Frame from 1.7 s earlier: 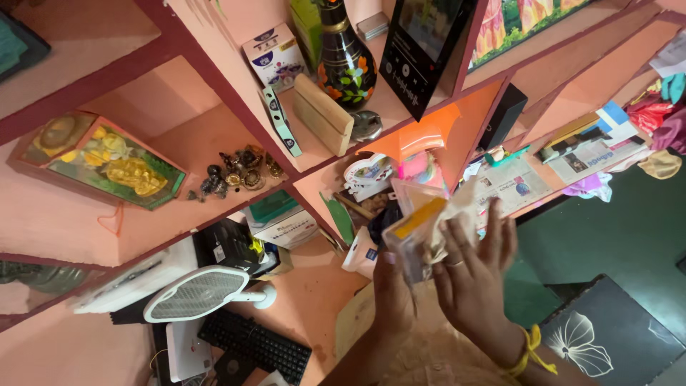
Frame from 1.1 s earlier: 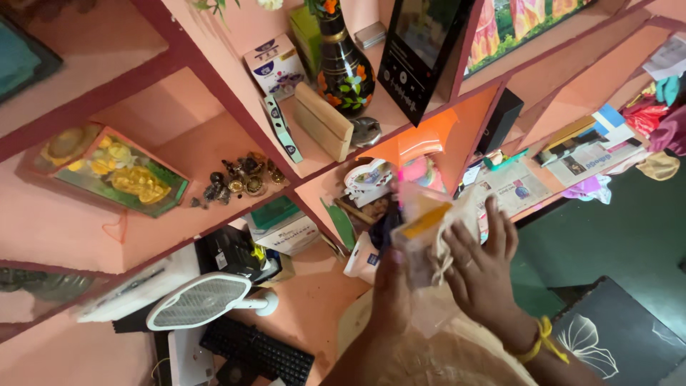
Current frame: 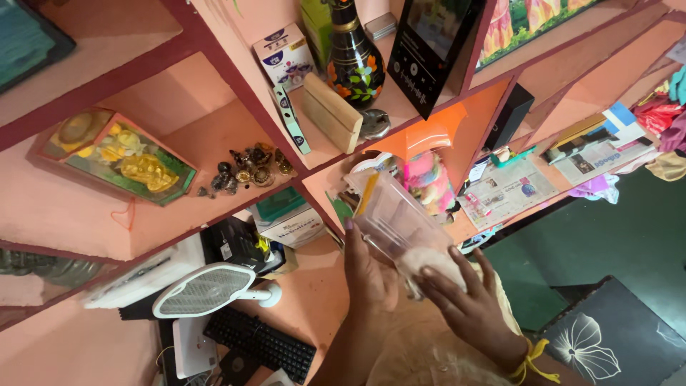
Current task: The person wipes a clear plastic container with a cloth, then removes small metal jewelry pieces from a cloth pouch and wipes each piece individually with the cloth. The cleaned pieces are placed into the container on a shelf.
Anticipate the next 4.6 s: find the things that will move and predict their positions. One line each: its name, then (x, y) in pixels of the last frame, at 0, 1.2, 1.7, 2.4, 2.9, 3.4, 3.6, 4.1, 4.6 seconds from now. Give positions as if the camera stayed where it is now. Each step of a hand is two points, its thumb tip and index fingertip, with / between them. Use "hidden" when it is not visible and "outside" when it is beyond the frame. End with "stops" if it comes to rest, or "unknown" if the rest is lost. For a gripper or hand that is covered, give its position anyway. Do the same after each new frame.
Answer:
clear plastic container with yellow label: (405, 227) (411, 265) (428, 299) (437, 302) (456, 332) (458, 353) (470, 350) (416, 196) (445, 196)
off-white wiping cloth: (429, 268) (464, 267) (441, 264) (448, 247) (425, 287) (480, 320) (519, 334) (555, 355) (484, 242)
left hand: (345, 228)/(370, 208) (348, 243)/(411, 228) (404, 254)/(419, 278) (380, 253)/(387, 239) (423, 318)/(432, 298) (452, 328)/(457, 305) (458, 330)/(456, 310) (378, 235)/(367, 228) (395, 233)/(389, 217)
right hand: (436, 292)/(421, 276) (464, 295)/(458, 252) (444, 270)/(435, 249) (454, 261)/(437, 240) (465, 270)/(464, 258) (502, 266)/(503, 260) (541, 268)/(542, 258) (564, 306)/(558, 301) (505, 212)/(497, 213)

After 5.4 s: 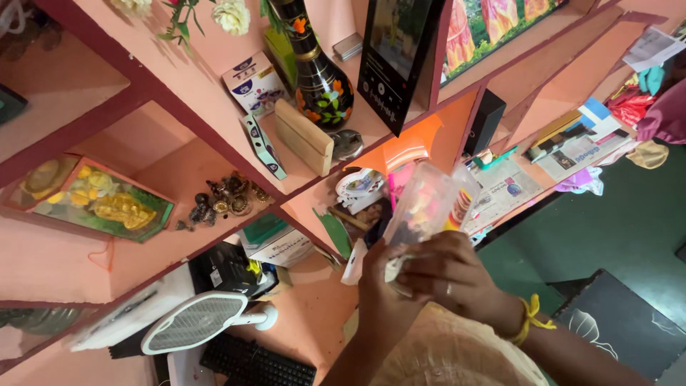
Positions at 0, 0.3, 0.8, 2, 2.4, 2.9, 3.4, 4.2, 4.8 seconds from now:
clear plastic container with yellow label: (429, 214) (436, 252) (433, 260) (387, 245) (425, 254) (406, 234) (414, 259) (469, 250) (425, 310)
off-white wiping cloth: (399, 270) (461, 234) (493, 248) (431, 270) (429, 186) (450, 269) (472, 297) (508, 277) (391, 258)
left hand: (424, 281)/(395, 251) (436, 296)/(412, 268) (434, 301)/(416, 278) (354, 251)/(364, 228) (411, 268)/(423, 269) (355, 248)/(373, 221) (394, 242)/(387, 229) (394, 305)/(369, 217) (437, 309)/(419, 241)
right hand: (421, 293)/(422, 279) (443, 271)/(437, 263) (478, 231)/(477, 219) (432, 282)/(435, 280) (440, 215)/(440, 204) (435, 297)/(441, 300) (474, 236)/(426, 231) (472, 291)/(513, 257) (426, 282)/(411, 250)

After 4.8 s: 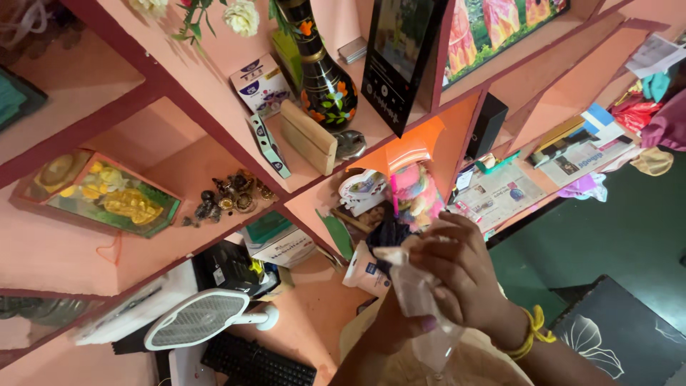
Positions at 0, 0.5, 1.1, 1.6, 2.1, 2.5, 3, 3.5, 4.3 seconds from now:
clear plastic container with yellow label: (427, 311) (387, 276) (402, 266) (416, 265) (447, 292) (431, 273) (534, 257) outside outside
off-white wiping cloth: (394, 257) (443, 286) (460, 271) (456, 271) (439, 319) (456, 222) (576, 220) (640, 344) hidden
left hand: (439, 311)/(422, 244) (375, 270)/(366, 231) (368, 256)/(352, 239) (411, 275)/(396, 233) (442, 294)/(427, 252) (421, 262)/(423, 221) (481, 265)/(473, 197) outside/(461, 171) outside/(404, 175)
right hand: (429, 282)/(415, 251) (444, 283)/(442, 258) (461, 320)/(460, 284) (470, 255)/(465, 252) (457, 320)/(428, 302) (455, 288)/(445, 241) (584, 207)/(588, 158) (591, 322)/(650, 330) unknown

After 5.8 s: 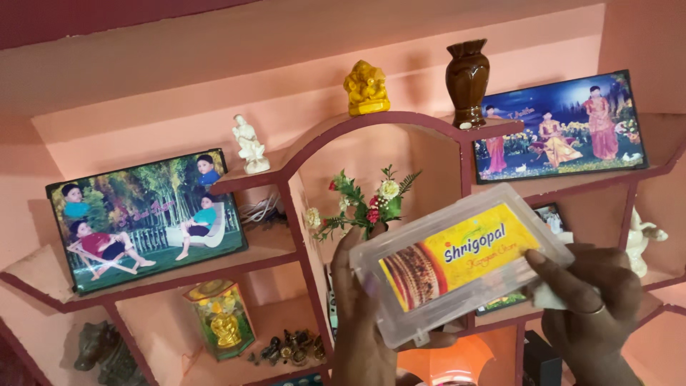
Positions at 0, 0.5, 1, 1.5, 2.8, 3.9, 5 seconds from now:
clear plastic container with yellow label: (459, 265) (446, 271) (477, 298) (464, 318) (466, 339) (457, 285) (444, 294)
off-white wiping cloth: (552, 289) (576, 305) (535, 355) (461, 279) (425, 326) (456, 278) (433, 332)
left hand: (372, 272)/(355, 233) (432, 329)/(411, 261) (430, 332)/(424, 286) (421, 377)/(411, 314) (391, 330)/(405, 306) (375, 301)/(377, 267) (377, 325)/(385, 304)
right hand: (535, 268)/(533, 254) (577, 290)/(567, 264) (546, 277)/(555, 250) (469, 287)/(466, 239) (443, 307)/(450, 302) (416, 321)/(411, 294) (419, 360)/(422, 352)

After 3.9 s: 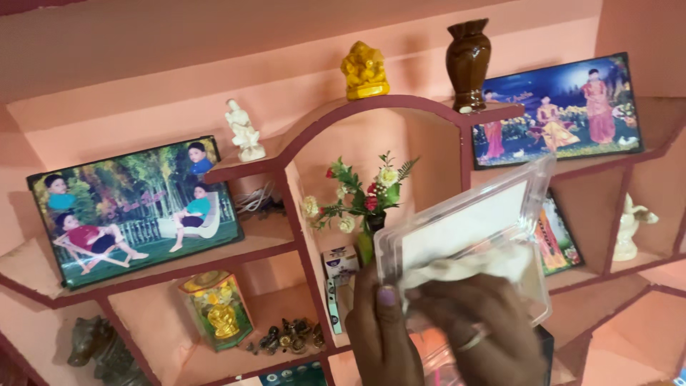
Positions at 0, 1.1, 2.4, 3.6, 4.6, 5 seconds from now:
clear plastic container with yellow label: (466, 273) (449, 282) (436, 330) (403, 364) (400, 347) (409, 314)
off-white wiping cloth: (472, 268) (438, 320) (420, 342) (443, 355) outside outside
left hand: (382, 292)/(381, 256) (381, 315)/(388, 293) (379, 337)/(389, 333) (346, 363)/(357, 351) (338, 332)/(348, 334) outside/(349, 326)
right hand: (430, 314)/(424, 286) (423, 348)/(427, 341) (428, 368)/(424, 348) (445, 351)/(440, 338) outside outside

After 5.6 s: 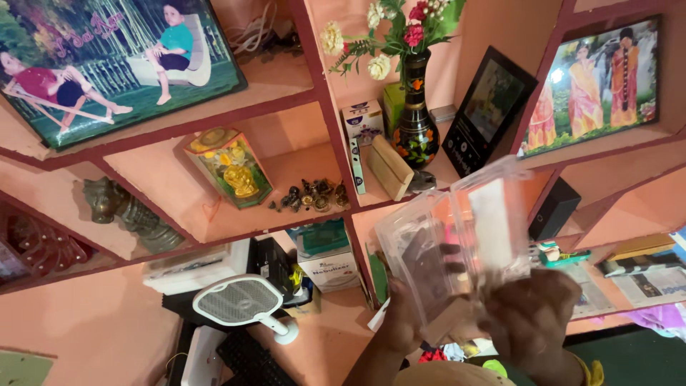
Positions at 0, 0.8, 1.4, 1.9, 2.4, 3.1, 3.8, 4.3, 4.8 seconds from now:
clear plastic container with yellow label: (456, 247) (448, 245) (435, 228) (427, 233) (411, 241) (456, 257) (465, 257) (464, 293) (480, 293)
off-white wiping cloth: (498, 284) (434, 233) (420, 271) (414, 248) (420, 245) (532, 236) (451, 274) (485, 250) (447, 303)
left hand: (391, 279)/(426, 230) (400, 285)/(441, 282) (381, 281)/(425, 241) (377, 279)/(422, 260) (393, 261)/(394, 234) (414, 273)/(423, 254) (409, 285)/(425, 292) (433, 310)/(430, 327) (470, 357)/(453, 317)
right hand: (462, 310)/(476, 291) (449, 260)/(440, 243) (432, 315)/(422, 294) (437, 297)/(421, 276) (467, 299)/(450, 286) (553, 242)/(533, 239) (442, 306)/(431, 272) (473, 265)/(480, 264) (470, 313)/(478, 290)

